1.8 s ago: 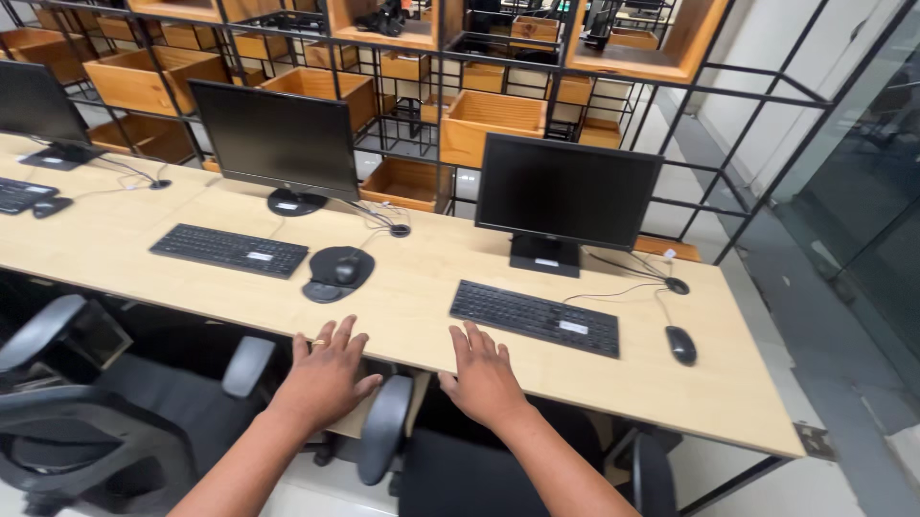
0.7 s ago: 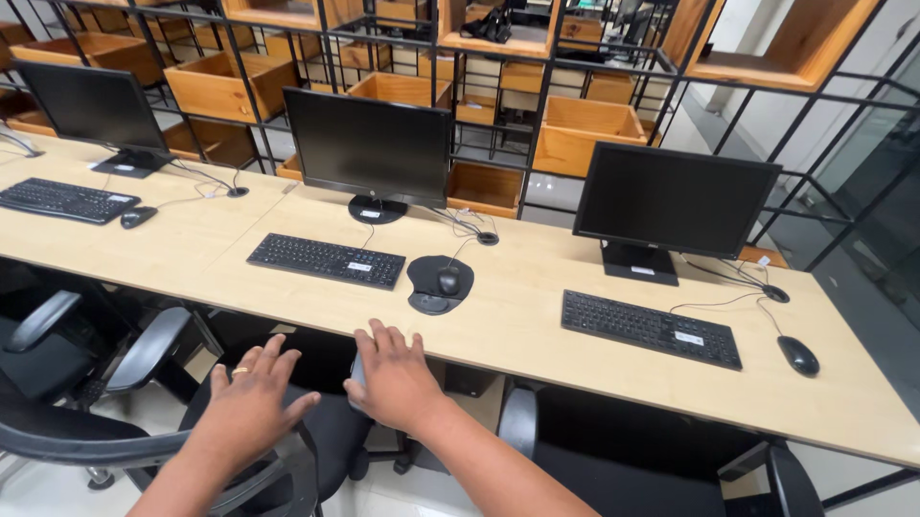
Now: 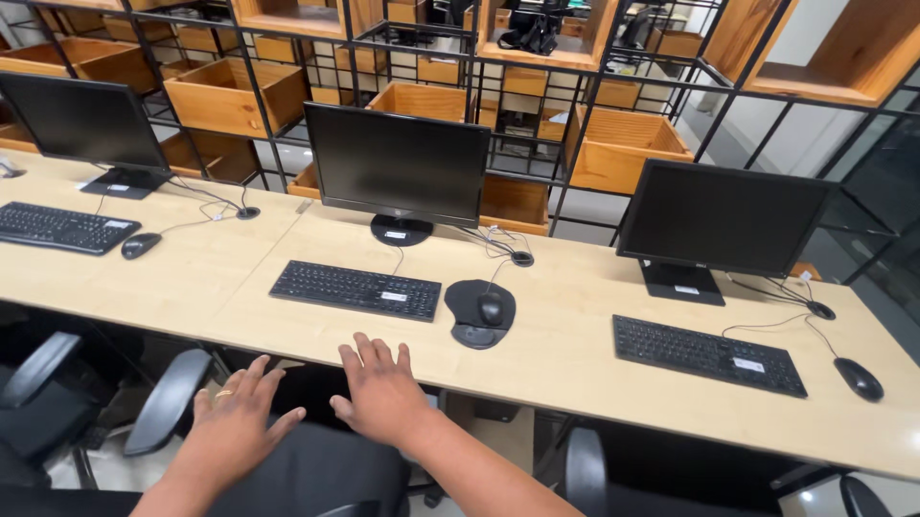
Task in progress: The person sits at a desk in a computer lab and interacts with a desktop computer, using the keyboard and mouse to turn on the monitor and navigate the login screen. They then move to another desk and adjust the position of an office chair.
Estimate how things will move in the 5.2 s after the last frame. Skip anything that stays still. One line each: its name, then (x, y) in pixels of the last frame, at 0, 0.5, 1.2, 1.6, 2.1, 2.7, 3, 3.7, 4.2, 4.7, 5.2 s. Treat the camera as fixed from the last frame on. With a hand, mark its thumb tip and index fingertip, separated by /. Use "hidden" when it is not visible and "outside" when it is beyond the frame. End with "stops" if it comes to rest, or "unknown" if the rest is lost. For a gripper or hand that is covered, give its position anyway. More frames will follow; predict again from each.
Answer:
slim black keyboard: (355, 290) (355, 290) (355, 290) (355, 290) (355, 290) (355, 290) (355, 290) (344, 257) (331, 259) (325, 256) (342, 251)
black wired mouse: (490, 307) (490, 307) (490, 307) (490, 307) (490, 307) (490, 307) (490, 307) (490, 307) (490, 307) (493, 290) (484, 279)
black mouse pad with wrist rest: (480, 313) (480, 313) (480, 313) (480, 313) (480, 313) (480, 313) (480, 313) (480, 313) (480, 313) (485, 284) (473, 258)
left hand: (299, 416)/(272, 370) (261, 402)/(245, 358) (297, 369)/(285, 326) (294, 344)/(294, 304) (322, 337)/(325, 297) (345, 325)/(344, 291) (344, 339)/(346, 301) (331, 329)/(338, 290) (338, 337)/(344, 290) (331, 329)/(362, 277) (350, 323)/(377, 273)
right hand: (337, 405)/(349, 347) (319, 398)/(339, 346) (345, 370)/(367, 327) (348, 353)/(375, 314) (373, 344)/(398, 307) (412, 334)/(433, 303) (428, 341)/(448, 311) (415, 319)/(449, 297) (467, 323)/(497, 299) (487, 332)/(513, 306) (489, 308)/(516, 286)

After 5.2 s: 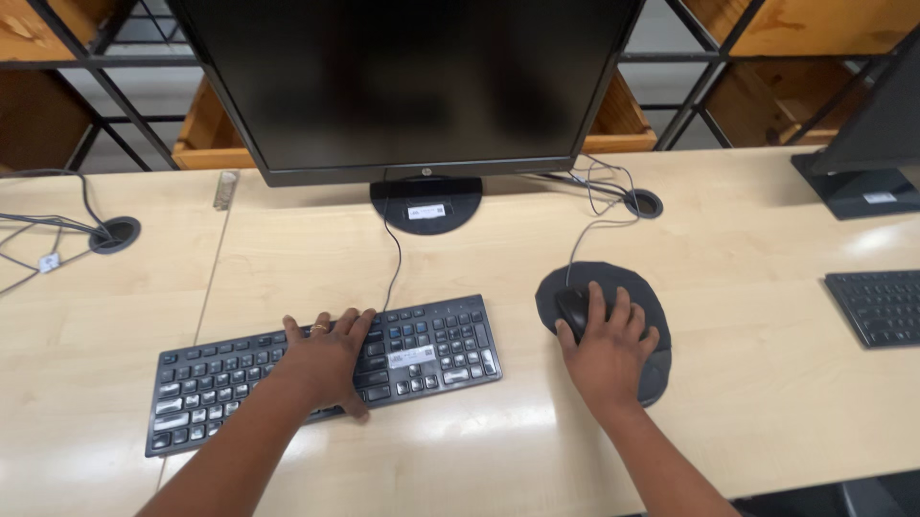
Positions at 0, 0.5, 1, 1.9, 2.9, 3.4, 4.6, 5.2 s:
slim black keyboard: (325, 373) (383, 319) (383, 319) (383, 319) (353, 341) (320, 343) (427, 330) (427, 330)
black wired mouse: (579, 314) (614, 291) (614, 291) hidden (564, 285) (600, 287) stops
black mouse pad with wrist rest: (609, 330) (621, 272) (621, 272) (621, 272) (621, 272) (559, 281) (620, 299) (620, 299)
HP monitor with round base: (417, 78) (466, 39) (475, 37) (438, 89) stops
left hand: (358, 427)/(369, 312) (380, 200)/(334, 135) (372, 201)/(327, 137) (412, 308)/(380, 247) (366, 405)/(375, 306) (357, 432)/(379, 315) (330, 369)/(294, 317) (284, 413)/(229, 335)
right hand: (561, 327)/(598, 287) (583, 144)/(639, 110) (584, 145)/(625, 119) (523, 207)/(586, 169) (483, 327)/(515, 270) (535, 326)/(560, 281) (386, 377)/(408, 309) (379, 446)/(407, 358)

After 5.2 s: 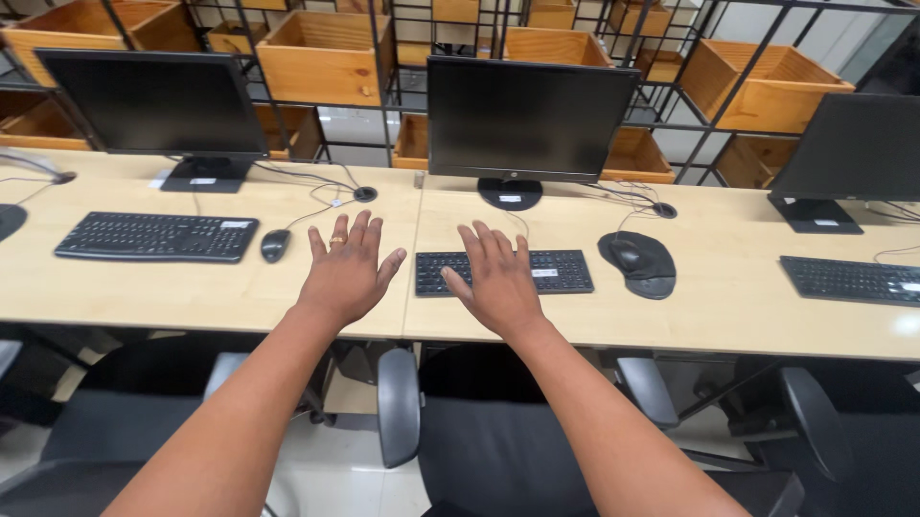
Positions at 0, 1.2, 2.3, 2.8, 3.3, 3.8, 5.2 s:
left hand: (399, 254)/(373, 219) (155, 242)/(116, 206) (25, 234)/(5, 198) (47, 231)/(32, 198) (76, 220)/(73, 191) (112, 234)/(110, 204) (240, 222)/(235, 190)
right hand: (446, 275)/(466, 228) (163, 263)/(185, 207) (37, 239)/(53, 196) (48, 237)/(71, 195) (85, 225)/(114, 188) (122, 232)/(147, 196) (256, 235)/(296, 194)

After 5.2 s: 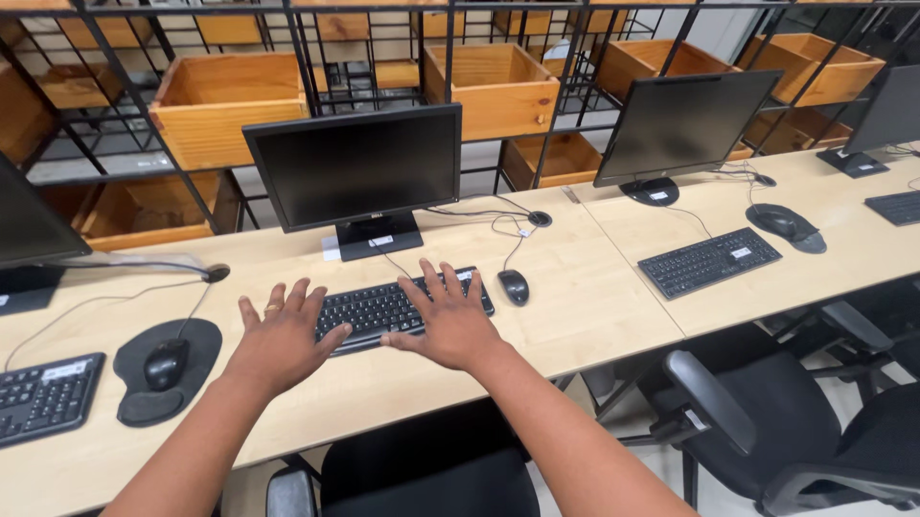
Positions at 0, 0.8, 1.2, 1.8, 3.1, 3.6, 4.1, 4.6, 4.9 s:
black keyboard with curved front edge: (388, 312) (388, 312) (376, 332) (376, 346) (346, 331) (356, 315) (391, 259) stops
black Logitech wired mouse: (513, 286) (513, 286) (513, 286) (513, 286) (484, 309) (490, 296) (506, 323) stops
Dell monitor with rectangular base: (362, 167) (362, 167) (362, 167) (362, 167) (362, 167) (362, 167) (372, 130) (391, 137) (361, 153)
left hand: (344, 331)/(316, 288) (357, 369)/(337, 301) (352, 411)/(349, 323) (349, 435)/(353, 337) (336, 438)/(361, 343) (367, 423)/(351, 337) (351, 245)/(305, 208) (342, 254)/(304, 214) (346, 266)/(307, 225)
right hand: (384, 348)/(405, 278) (401, 368)/(404, 291) (428, 392)/(404, 309) (433, 408)/(404, 320) (479, 340)/(477, 310) (467, 318)/(470, 286) (484, 186)/(521, 153) (485, 175)/(511, 160) (464, 195)/(487, 173)

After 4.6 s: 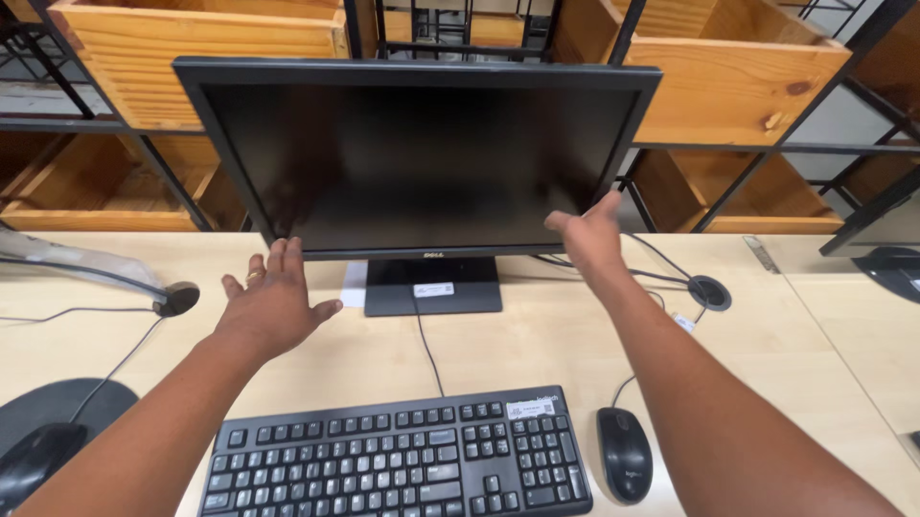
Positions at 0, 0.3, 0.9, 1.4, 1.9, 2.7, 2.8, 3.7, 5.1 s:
black keyboard with curved front edge: (395, 462) (395, 462) outside outside outside outside stops
Dell monitor with rectangular base: (421, 161) (372, 177) (321, 183) stops
left hand: (335, 305)/(292, 240) (336, 324)/(292, 257) outside/(343, 432) outside/(328, 423) outside/(331, 414) outside/(298, 462) outside/(290, 476) outside outside
right hand: (552, 219)/(592, 201) (518, 244)/(555, 215) (386, 510)/(419, 418) outside/(394, 409) outside/(377, 409) outside/(369, 438) outside/(353, 461) outside outside

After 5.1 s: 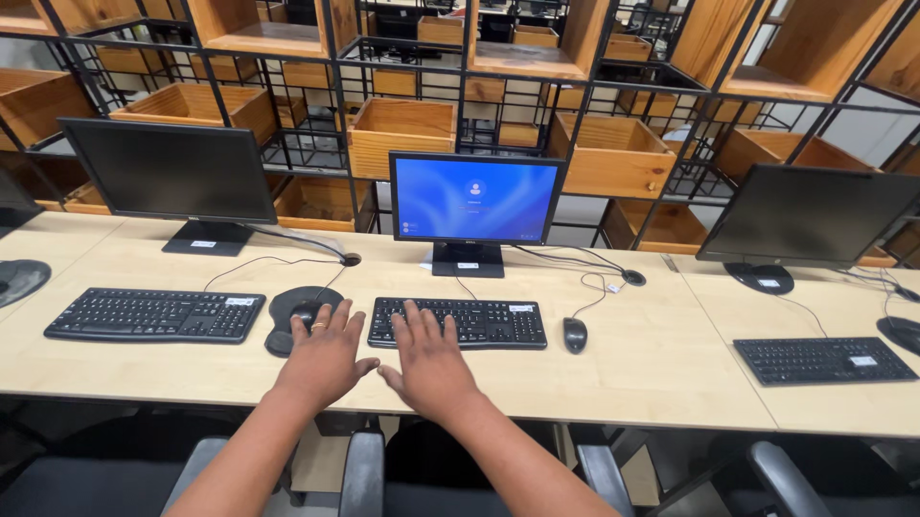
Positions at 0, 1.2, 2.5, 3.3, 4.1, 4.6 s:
left hand: (374, 363)/(358, 312) (251, 341)/(229, 289) (159, 366)/(131, 312) (104, 387)/(98, 319) (92, 377)/(73, 374) (158, 361)/(141, 343)
right hand: (381, 370)/(400, 314) (257, 349)/(276, 292) (171, 359)/(193, 303) (100, 368)/(138, 304) (116, 374)/(167, 325) (195, 369)/(240, 325)

